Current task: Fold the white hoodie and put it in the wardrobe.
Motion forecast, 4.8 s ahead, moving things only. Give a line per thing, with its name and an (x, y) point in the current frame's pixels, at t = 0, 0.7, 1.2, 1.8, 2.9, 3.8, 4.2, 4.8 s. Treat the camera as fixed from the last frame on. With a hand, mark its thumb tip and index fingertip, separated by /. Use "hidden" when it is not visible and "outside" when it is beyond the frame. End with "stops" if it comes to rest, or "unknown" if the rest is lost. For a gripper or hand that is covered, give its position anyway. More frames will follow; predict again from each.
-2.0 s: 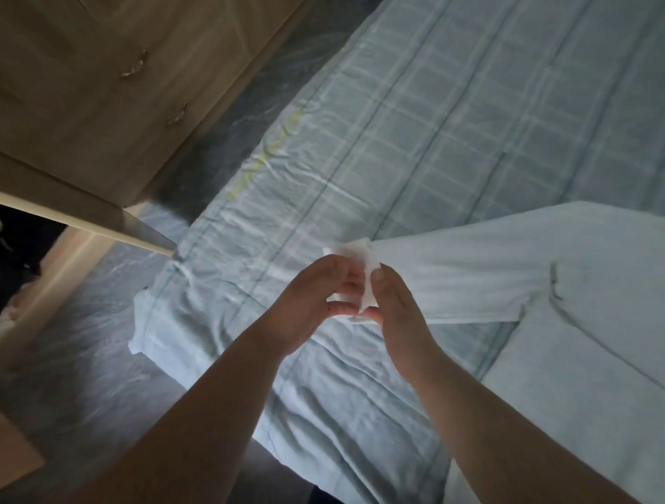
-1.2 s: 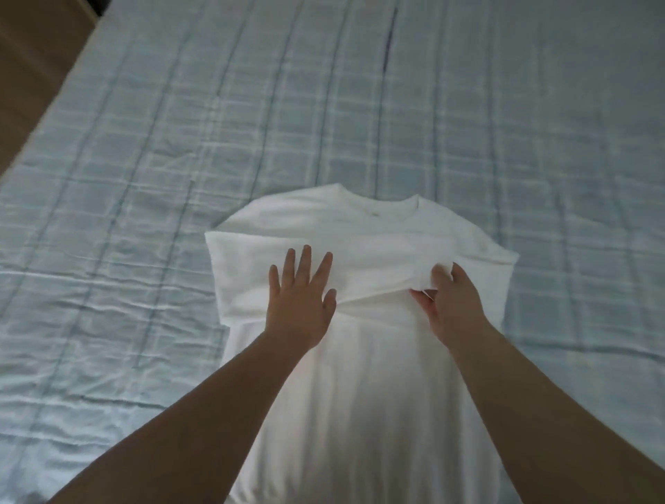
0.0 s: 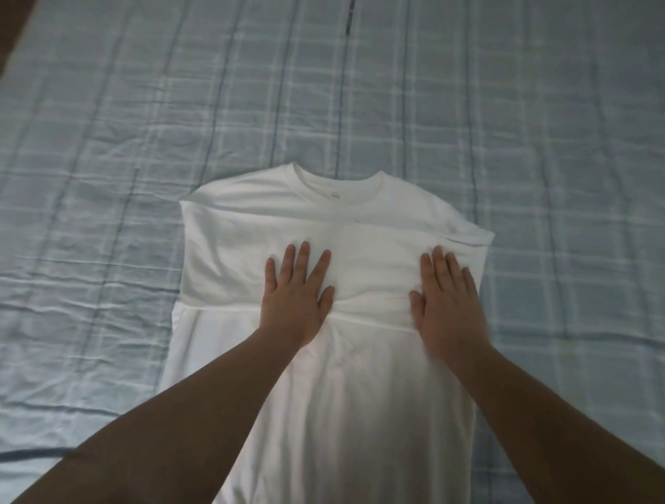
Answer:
white sweatshirt with mandala print: (338, 322) (338, 322) (334, 329) (311, 435) (325, 339) (322, 320) stops
left hand: (328, 286)/(321, 252) outside/(175, 450) outside outside (177, 272)/(182, 270) (241, 261)/(241, 231) (236, 290)/(233, 257) (213, 343)/(211, 309)
right hand: (419, 293)/(430, 257) outside/(407, 499) outside outside (466, 278)/(467, 271) (412, 271)/(425, 242) (413, 295)/(431, 264) (434, 369)/(445, 340)

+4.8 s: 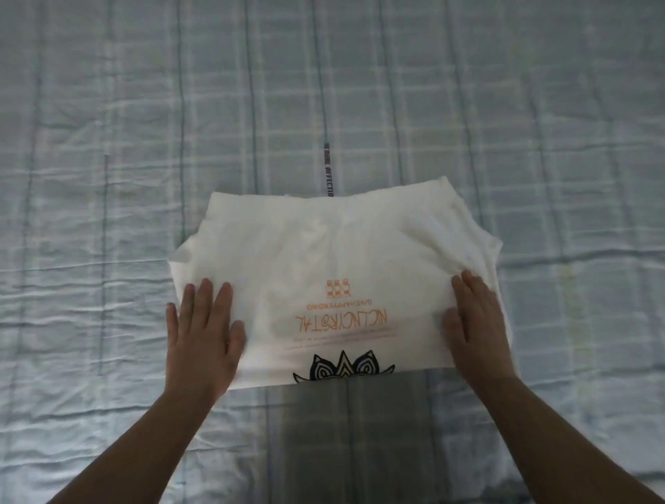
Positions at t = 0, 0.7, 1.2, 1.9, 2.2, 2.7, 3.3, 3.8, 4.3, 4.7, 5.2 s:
white sweatshirt with mandala print: (338, 286) (351, 272) (344, 279) (258, 293) (257, 292) (258, 288) (258, 288) (258, 288) (252, 320) (234, 314) (266, 267)
left hand: (235, 322)/(224, 290) (517, 244)/(472, 230) (478, 230)/(472, 232) (168, 267)/(204, 225) (176, 259)/(189, 234) (235, 279)/(227, 237) (230, 327)/(228, 284) (234, 384)/(232, 334) (194, 418)/(214, 374) (164, 383)/(200, 352) (183, 227)/(178, 230)
right hand: (452, 309)/(457, 282) (485, 334)/(498, 323) (463, 343)/(479, 332) (186, 380)/(213, 308) (179, 380)/(197, 315) (274, 265)/(288, 226) (277, 316)/(279, 275) (299, 381)/(289, 332) (319, 401)/(299, 361) (315, 372)/(286, 341) (336, 202)/(334, 209)

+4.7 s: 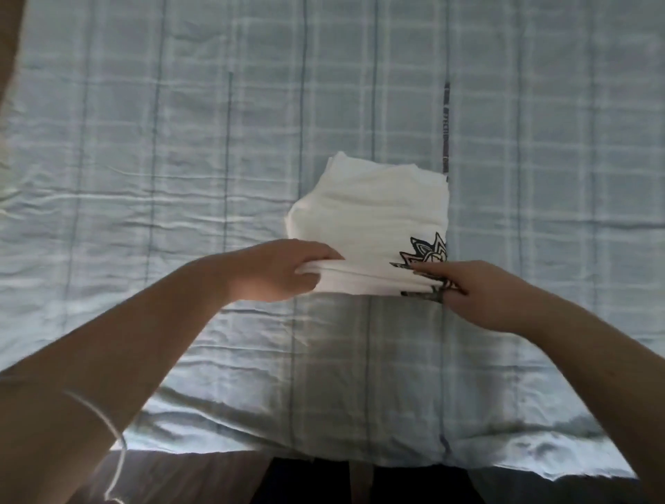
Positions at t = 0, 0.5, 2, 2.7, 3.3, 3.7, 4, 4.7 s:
white sweatshirt with mandala print: (371, 231) (377, 200) (374, 195) (376, 199) (375, 240) hidden hidden hidden
left hand: (316, 280)/(342, 260) (318, 148)/(304, 153) (368, 198)/(364, 158) (328, 169)/(303, 193) (268, 237)/(280, 221) unknown
right hand: (443, 290)/(410, 263) (471, 137)/(459, 148) (412, 188)/(413, 159) (436, 177)/(436, 201) (506, 199)/(474, 205) unknown

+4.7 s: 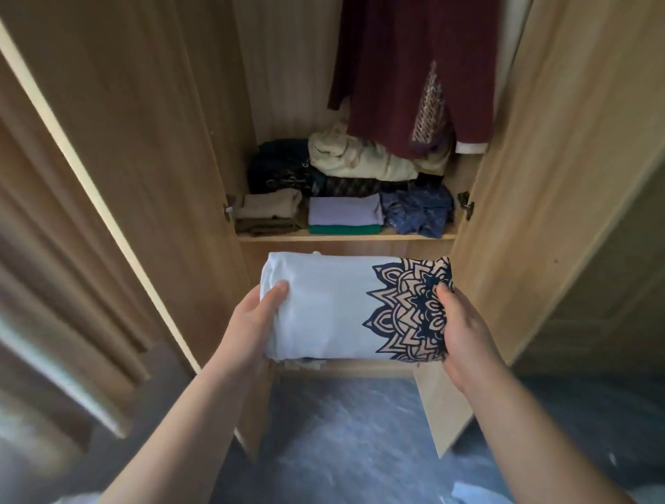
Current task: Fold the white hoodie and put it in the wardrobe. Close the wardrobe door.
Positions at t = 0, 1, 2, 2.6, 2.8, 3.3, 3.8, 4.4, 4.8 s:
white sweatshirt with mandala print: (356, 308) (348, 200) (343, 204) (347, 205) (337, 203) stops
light wooden wardrobe door: (561, 177) (561, 177) (561, 177) (561, 177) (561, 177) (561, 177) (562, 167) (448, 151) (424, 126)
left hand: (285, 281)/(294, 280) (313, 174)/(317, 184) (341, 189)/(337, 180) (341, 190)/(336, 181) (353, 183)/(347, 173) (469, 262)/(465, 243) (518, 268)/(512, 246) (395, 249)/(404, 239) (356, 213)/(360, 209)
right hand: (437, 286)/(423, 278) (385, 178)/(383, 182) (349, 192)/(351, 184) (353, 191)/(354, 184) (371, 185)/(373, 175) (500, 265)/(507, 245) (568, 252)/(563, 250) (410, 245)/(411, 217) (368, 221)/(367, 185)

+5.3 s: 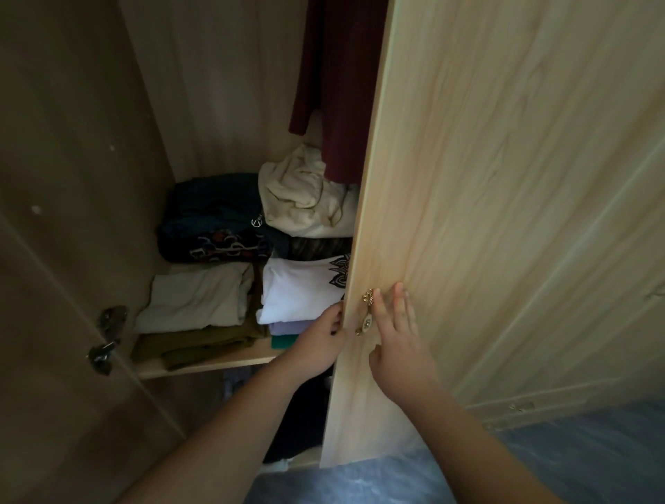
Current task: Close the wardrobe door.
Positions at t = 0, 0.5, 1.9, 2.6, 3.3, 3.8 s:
light wooden wardrobe door: (488, 197) (449, 278) stops
light wooden wardrobe door: (57, 385) (57, 385) outside (175, 167) (181, 180) (196, 205)
left hand: (352, 327)/(356, 306) outside/(278, 492) outside (325, 395)/(329, 334) (335, 330)/(323, 284) (344, 331)/(333, 282)
right hand: (384, 350)/(380, 289) (384, 486)/(373, 425) unknown

